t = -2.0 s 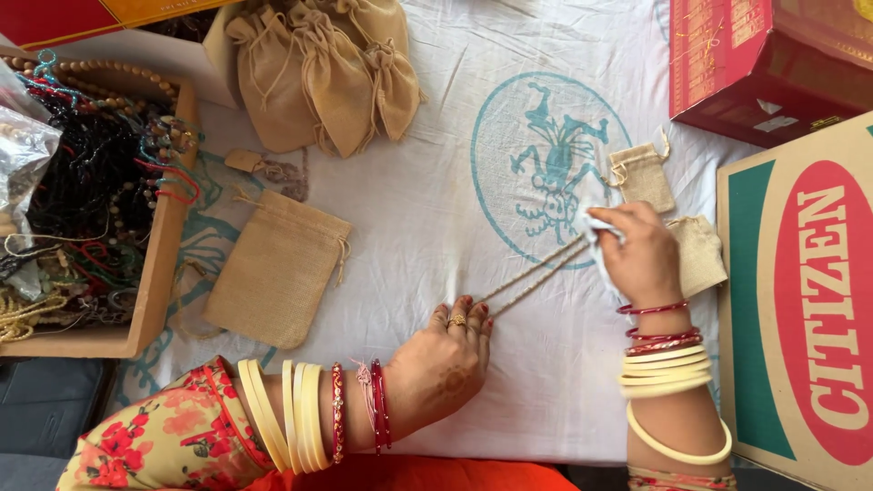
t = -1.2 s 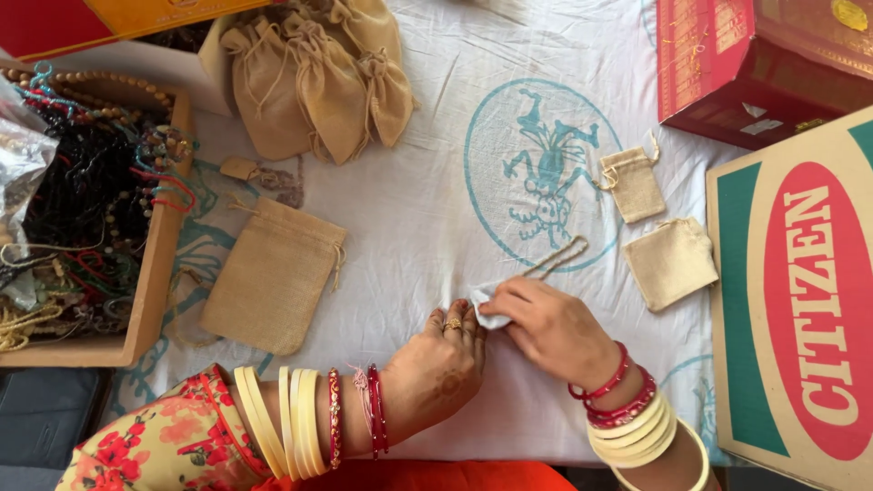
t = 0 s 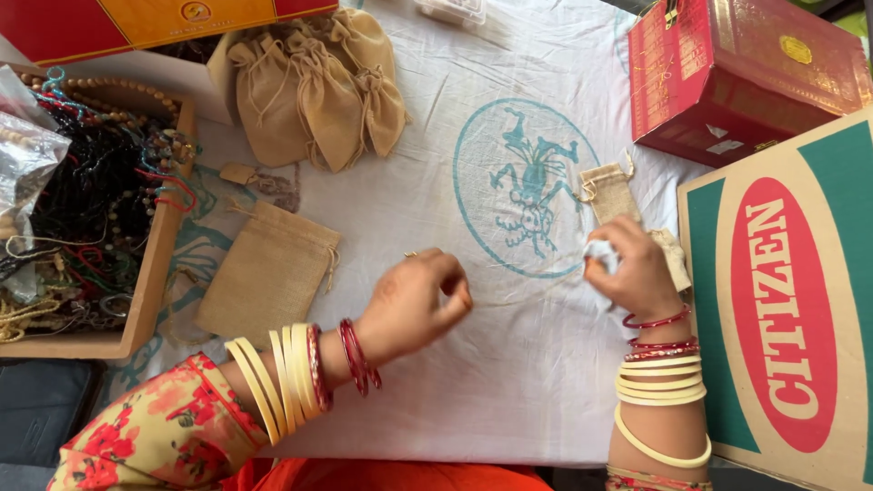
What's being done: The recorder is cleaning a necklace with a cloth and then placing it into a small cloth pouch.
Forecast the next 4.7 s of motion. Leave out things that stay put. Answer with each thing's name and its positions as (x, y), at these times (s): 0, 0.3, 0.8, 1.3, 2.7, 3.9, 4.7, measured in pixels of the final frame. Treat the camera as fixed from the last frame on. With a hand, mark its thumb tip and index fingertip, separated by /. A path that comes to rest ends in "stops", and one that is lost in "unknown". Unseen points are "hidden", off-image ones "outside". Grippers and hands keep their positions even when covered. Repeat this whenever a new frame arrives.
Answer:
pale blue cleaning cloth: (600, 254) (574, 237) (564, 214) (563, 219) (592, 295) stops
thin brown beaded necklace: (525, 296) (496, 252) (503, 267) (500, 265) (496, 262) (463, 271) (465, 284)
left hand: (464, 290)/(456, 290) (448, 279)/(434, 279) (442, 287)/(425, 285) (440, 289)/(424, 284) (447, 260)/(442, 263) (448, 261)/(469, 254) (456, 284)/(474, 257)
right hand: (594, 259)/(591, 247) (561, 236)/(588, 218) (572, 239)/(566, 205) (570, 243)/(568, 212) (541, 274)/(556, 245) (461, 313)/(460, 308) (458, 336)/(464, 329)

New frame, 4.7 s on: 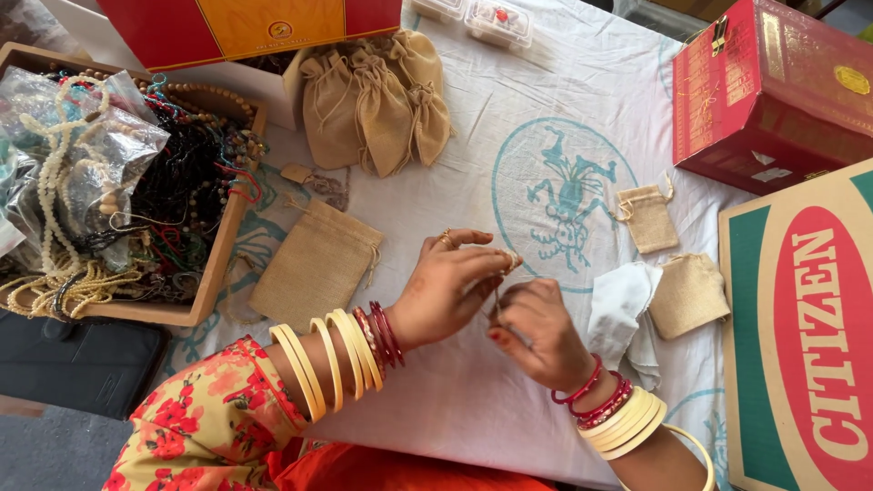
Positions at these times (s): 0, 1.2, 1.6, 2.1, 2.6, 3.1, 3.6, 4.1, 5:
thin brown beaded necklace: (502, 284) (508, 293) (508, 292) (510, 305) (522, 314) (525, 294) (530, 277) (528, 276) (513, 280)
small clear plastic bag: hidden hidden hidden hidden hidden hidden hidden outside (509, 264)
left hand: (494, 283)/(512, 259) (508, 304)/(508, 305) (507, 305)/(506, 305) (502, 317)/(502, 311) (516, 309)/(507, 311) (520, 290)/(505, 248) outside outside (496, 245)/(493, 220)
right hand: (494, 332)/(499, 328) (522, 298)/(521, 286) (522, 303)/(512, 283) (509, 320)/(509, 297) (510, 319)/(522, 310) (533, 289)/(537, 283) (538, 275)/(543, 266) (537, 269)/(543, 262) (536, 260)/(530, 253)

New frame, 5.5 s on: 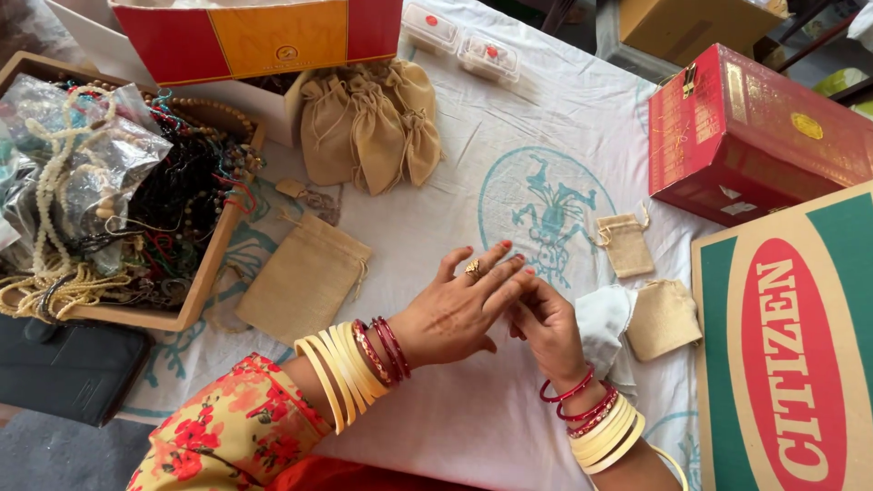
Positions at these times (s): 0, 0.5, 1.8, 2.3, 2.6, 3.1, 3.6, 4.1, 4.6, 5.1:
thin brown beaded necklace: hidden hidden hidden (547, 294) (555, 297) (520, 300) (527, 295) (507, 305) (502, 304) (497, 307)
small clear plastic bag: hidden hidden (492, 295) (511, 306) (514, 315) (508, 305) (506, 298) (501, 307) stops
left hand: (491, 346)/(525, 272) (502, 343)/(523, 274) (489, 310)/(499, 267) (483, 315)/(501, 277) (491, 327)/(511, 291) (501, 323)/(512, 286) (519, 330)/(518, 282) (512, 323)/(512, 311) (514, 324)/(517, 302) (512, 321)/(513, 301)
right hand: (512, 298)/(507, 290) (516, 302)/(516, 301) (506, 319)/(506, 302) (548, 299)/(547, 284) (559, 301)/(564, 288) (515, 314)/(534, 306) (525, 307)/(527, 293) (530, 310)/(540, 294) (507, 320)/(515, 291) (510, 312)/(524, 284)

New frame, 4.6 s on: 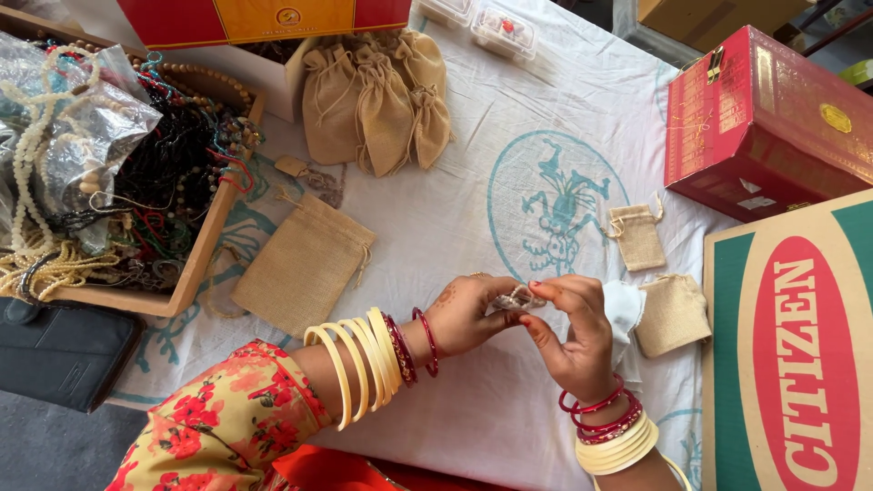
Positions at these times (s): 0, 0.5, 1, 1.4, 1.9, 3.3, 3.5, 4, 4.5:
thin brown beaded necklace: (514, 299) (509, 301) (511, 305) (513, 307) (517, 306) (533, 299) (544, 303) (535, 299) hidden
small clear plastic bag: (510, 300) (511, 302) (534, 289) (532, 294) (521, 306) (526, 297) (544, 303) (531, 298) (542, 296)
large beige drawstring pouch: (301, 266) (301, 266) (301, 266) (301, 266) (301, 266) (467, 272) (491, 281) (481, 293) (492, 294)
left hand: (525, 319)/(529, 296) (524, 316)/(525, 295) (517, 302)/(517, 286) (506, 307)/(513, 287) (483, 255)/(482, 237) (478, 245)/(483, 238) (495, 269)/(510, 257) (507, 295)/(513, 291) (515, 308)/(517, 298)
right hand: (521, 316)/(531, 287) (523, 307)/(540, 279) (563, 294)/(568, 285) (563, 285)/(563, 280) (551, 276)/(569, 244) (528, 303)/(535, 284) (545, 304)/(546, 287) (535, 298)/(527, 279) (532, 299)/(545, 271)

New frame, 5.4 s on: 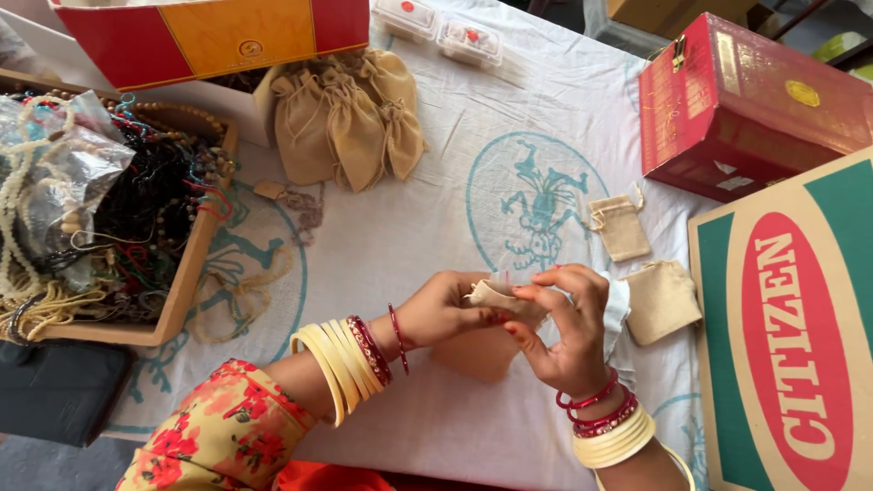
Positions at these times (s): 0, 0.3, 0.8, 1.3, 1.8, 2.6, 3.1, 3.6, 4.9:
large beige drawstring pouch: (486, 331) (485, 329) (492, 323) (497, 324) (489, 323) (508, 266) (462, 259) (439, 213) (363, 143)
left hand: (499, 316)/(517, 299) (503, 317)/(525, 291) (505, 336)/(519, 314) (504, 335)/(524, 307) (505, 332)/(520, 310) (456, 239)/(493, 218) (387, 168)/(410, 163) (455, 219)/(446, 169) (367, 130)/(344, 76)
right hand: (510, 317)/(525, 288) (513, 308)/(522, 284) (506, 324)/(515, 299) (502, 328)/(514, 295) (505, 324)/(509, 313) (557, 285)/(562, 274) (543, 306)/(542, 302) (576, 295)/(544, 257) (513, 297)/(503, 272)

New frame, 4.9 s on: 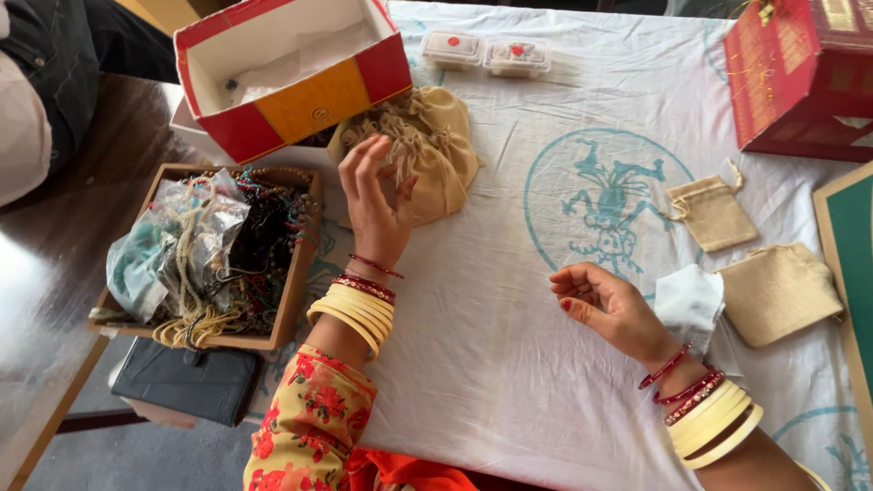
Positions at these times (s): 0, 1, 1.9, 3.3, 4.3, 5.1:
pale blue cleaning cloth: (690, 308) (690, 308) (690, 308) (493, 276) (485, 277) (597, 241)
cream beaded necklace: hidden hidden (328, 234) (551, 255) (548, 271) (546, 299)
left hand: (409, 173)/(380, 138) (372, 241)/(359, 228) (332, 219)/(328, 220) (494, 338)/(492, 333) (482, 350)/(481, 354) (476, 345)/(476, 339)
right hand: (564, 305)/(555, 282) (559, 423)/(562, 407) (531, 329)/(521, 275) (530, 315)/(492, 284) (522, 315)/(484, 293) (613, 262)/(594, 240)

